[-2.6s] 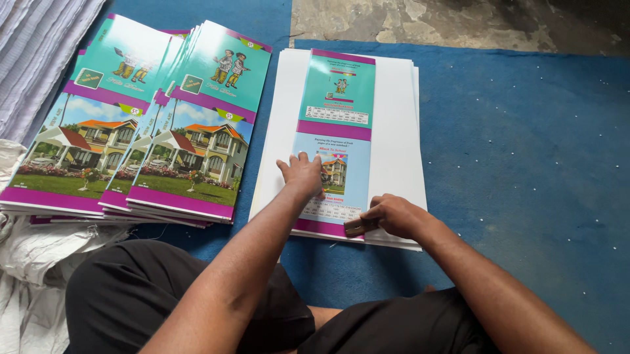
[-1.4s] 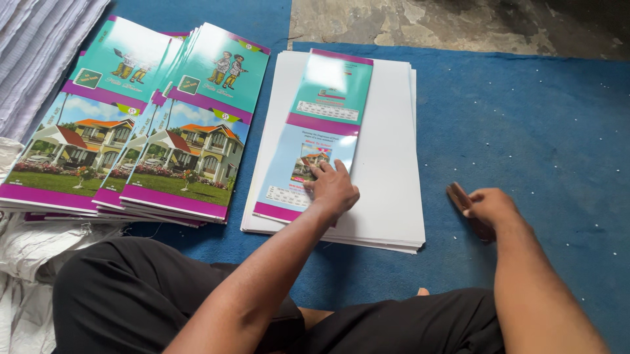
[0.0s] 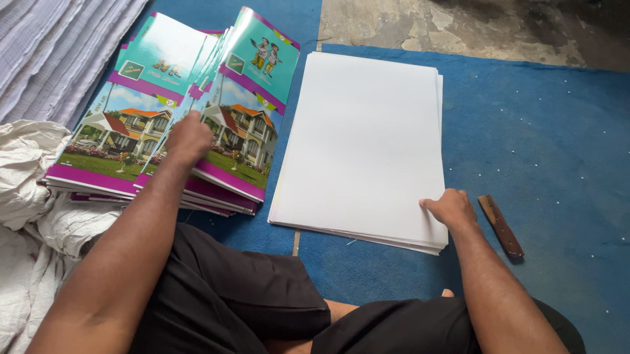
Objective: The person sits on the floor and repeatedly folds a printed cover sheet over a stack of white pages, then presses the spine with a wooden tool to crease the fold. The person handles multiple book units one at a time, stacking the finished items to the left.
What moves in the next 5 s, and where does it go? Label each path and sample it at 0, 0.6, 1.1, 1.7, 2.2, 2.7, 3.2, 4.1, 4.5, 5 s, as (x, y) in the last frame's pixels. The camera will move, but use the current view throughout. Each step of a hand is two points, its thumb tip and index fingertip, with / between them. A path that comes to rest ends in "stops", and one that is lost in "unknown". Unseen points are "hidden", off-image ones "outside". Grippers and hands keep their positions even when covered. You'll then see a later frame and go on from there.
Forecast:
printed cover sheet: (364, 148) (370, 145) (382, 147) (385, 146) (385, 131) (372, 120) (372, 125) (370, 126) stops
left hand: (203, 127)/(203, 125) (251, 142)/(242, 135) (303, 166)/(301, 160) (324, 169)/(319, 156) (321, 168)/(319, 160) (335, 158)/(329, 164) (331, 165)/(313, 150) (317, 159)/(317, 152) (328, 166)/(331, 166) (341, 179)/(341, 165)
right hand: (421, 203)/(441, 202) (444, 183)/(447, 177) (457, 182)/(464, 172) (419, 159)/(436, 147) (359, 165)/(367, 146) (348, 162)/(349, 145) (360, 148)/(379, 123) (356, 149)/(376, 126) (359, 149)/(376, 130) (369, 153)/(375, 134)

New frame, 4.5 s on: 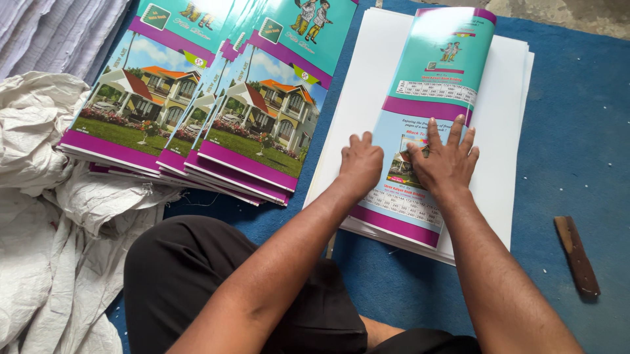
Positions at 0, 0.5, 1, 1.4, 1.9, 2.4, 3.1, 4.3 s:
wooden creasing tool: (577, 257) (577, 257) (577, 257) (577, 257) (572, 252) (552, 198) (458, 162) (480, 53)
left hand: (371, 163)/(374, 163) (385, 180)/(385, 163) (395, 164)/(403, 155) (385, 193)/(402, 154) (386, 195)/(401, 153) (387, 193)/(401, 153) (384, 191)/(401, 152) (388, 173)/(399, 146)
right hand: (409, 145)/(432, 123) (420, 150)/(429, 127) (418, 148)/(427, 125) (464, 159)/(468, 151) (559, 253)/(578, 239) (536, 203)/(538, 195) (456, 172)/(442, 151) (482, 68)/(483, 47)

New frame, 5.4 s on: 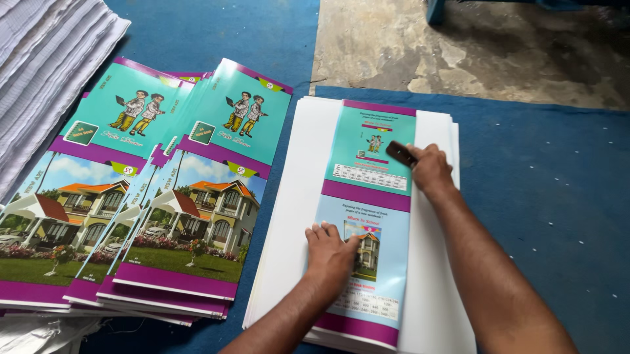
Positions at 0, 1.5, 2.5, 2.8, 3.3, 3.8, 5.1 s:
wooden creasing tool: (408, 158) (402, 348) (550, 350) stops
printed cover sheet: (364, 206) (365, 231) (349, 217) (327, 214) (275, 179) (219, 177) (216, 169)
left hand: (343, 255)/(351, 237) (340, 281)/(353, 234) (381, 271)/(359, 239) (337, 255)/(334, 248) (252, 195)/(246, 198) (170, 206)/(153, 202) (171, 209)/(125, 201)
right hand: (414, 162)/(413, 153) (414, 326)/(391, 319) (489, 284)/(498, 277) (444, 285)/(467, 282) (450, 291)/(468, 286) (452, 289)/(472, 281) (455, 290)/(478, 280)

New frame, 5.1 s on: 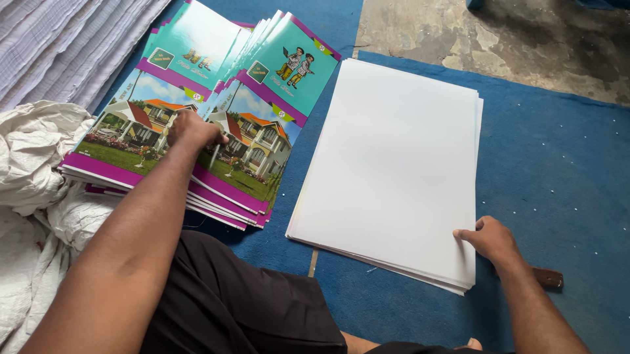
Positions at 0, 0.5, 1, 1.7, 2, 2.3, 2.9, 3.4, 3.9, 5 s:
printed cover sheet: (268, 110) (198, 87) (170, 75) (172, 76) (170, 76) (166, 75) (221, 96) (234, 87) stops
printed cover sheet: (394, 169) (394, 169) (394, 169) (394, 169) (394, 169) (394, 169) (394, 169) (396, 170) (402, 170) (405, 161)
bundle of folded printed covers: (259, 120) (195, 101) (170, 92) (170, 94) (167, 94) (166, 91) (216, 104) (221, 96) stops
left hand: (227, 138)/(189, 126) (165, 116)/(127, 102) (134, 116)/(101, 89) (177, 126)/(165, 104) (176, 124)/(158, 94) (191, 119)/(184, 83) (266, 166)/(253, 139) (310, 166)/(300, 154) (318, 173)/(313, 176) (338, 176)/(339, 171)
right hand: (455, 234)/(474, 230) (453, 233)/(474, 228) (454, 232)/(477, 229) (453, 232)/(477, 230) (452, 235)/(473, 234) (450, 235)/(471, 229) (443, 227)/(467, 230) (462, 215)/(475, 217) (480, 213)/(486, 204) (393, 195)/(398, 166)

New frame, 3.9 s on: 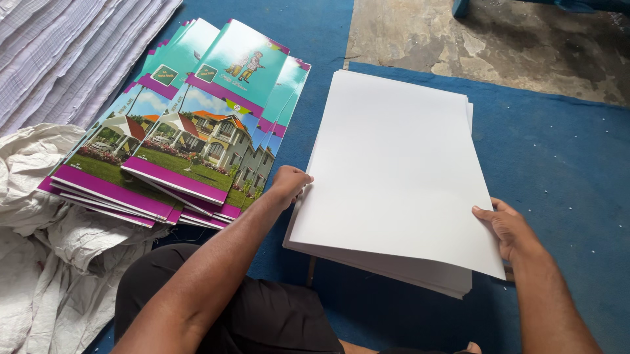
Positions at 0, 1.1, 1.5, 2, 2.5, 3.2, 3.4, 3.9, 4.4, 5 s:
printed cover sheet: (396, 172) (399, 163) (384, 156) (382, 161) (381, 162) (377, 164) (376, 165) (378, 158) (371, 159) (368, 156)
left hand: (312, 179)/(308, 182) (332, 181)/(333, 176) (349, 175)/(343, 179) (340, 180)/(321, 163) (328, 174)/(322, 161) (333, 175)/(339, 170) (339, 179)/(343, 175) (349, 201)/(347, 179) (351, 194)/(362, 167) (344, 201)/(365, 169)
right hand: (475, 210)/(482, 201) (384, 196)/(388, 168) (352, 191)/(354, 174) (369, 179)/(392, 152) (363, 179)/(386, 155) (360, 180)/(395, 151) (360, 182)/(395, 155) (364, 183)/(393, 162) (405, 187)/(409, 173) (529, 289)/(521, 269)

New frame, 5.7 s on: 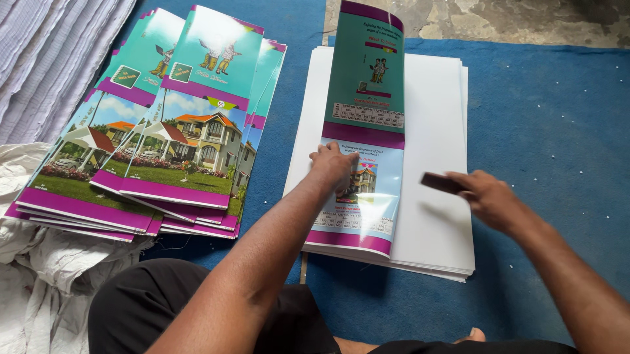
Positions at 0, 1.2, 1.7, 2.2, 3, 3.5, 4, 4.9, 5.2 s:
wooden creasing tool: (453, 187) (406, 101) (409, 66) (404, 86) (398, 165) (396, 221) (397, 245) (519, 252) (540, 260)
printed cover sheet: (362, 140) (363, 149) (361, 147) (359, 150) (361, 148) (360, 148) (359, 147) (345, 143) (327, 139)
left hand: (339, 193)/(359, 155) (344, 184)/(359, 153) (342, 180)/(354, 151) (341, 181)/(353, 154) (342, 179)/(358, 151) (342, 174)/(354, 150) (352, 180)/(352, 164) (386, 188)/(370, 186) (358, 172)/(347, 178)
right hand: (463, 196)/(451, 177) (416, 114)/(406, 97) (417, 84)/(416, 61) (408, 99)/(407, 81) (406, 174)/(391, 155) (403, 224)/(384, 212) (410, 241)/(392, 233) (521, 239)/(523, 235) (472, 209)/(490, 206)

